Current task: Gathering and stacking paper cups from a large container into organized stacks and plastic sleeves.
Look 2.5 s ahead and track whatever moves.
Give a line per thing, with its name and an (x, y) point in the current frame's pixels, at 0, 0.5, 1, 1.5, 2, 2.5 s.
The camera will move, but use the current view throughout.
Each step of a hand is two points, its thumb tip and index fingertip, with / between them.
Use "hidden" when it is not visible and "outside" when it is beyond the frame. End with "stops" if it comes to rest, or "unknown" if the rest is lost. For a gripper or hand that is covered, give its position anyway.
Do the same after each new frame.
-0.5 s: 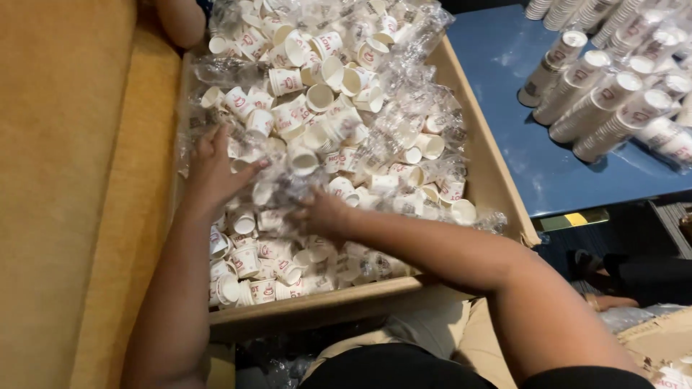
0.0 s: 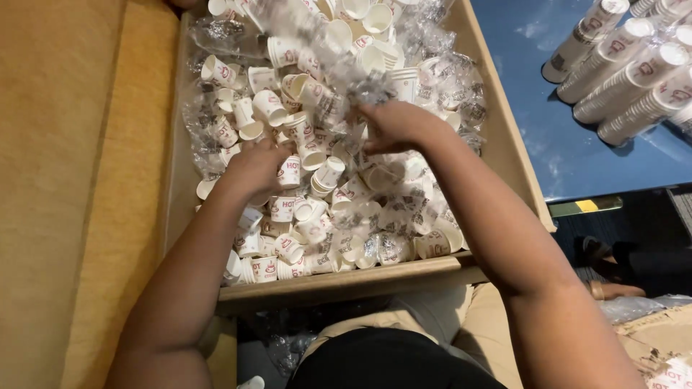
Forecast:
white paper cup with red print: (288, 171) (323, 154) (337, 145) (321, 141) (297, 127) (308, 134)
short stack of white paper cups: hidden hidden (367, 82) (327, 135) (304, 119) (316, 128)
crumpled clear plastic sleeve: (344, 73) (342, 61) (346, 71) (346, 71) (369, 112) (378, 120)
left hand: (283, 195)/(289, 146) (330, 165)/(317, 123) (343, 167)/(330, 138) (342, 161)/(327, 118) (325, 130)/(300, 104) (341, 149)/(320, 113)
right hand: (373, 152)/(355, 117) (365, 145)/(385, 152) (360, 103)/(366, 109) (327, 158)/(346, 162) (351, 176)/(343, 148) (336, 203)/(338, 190)

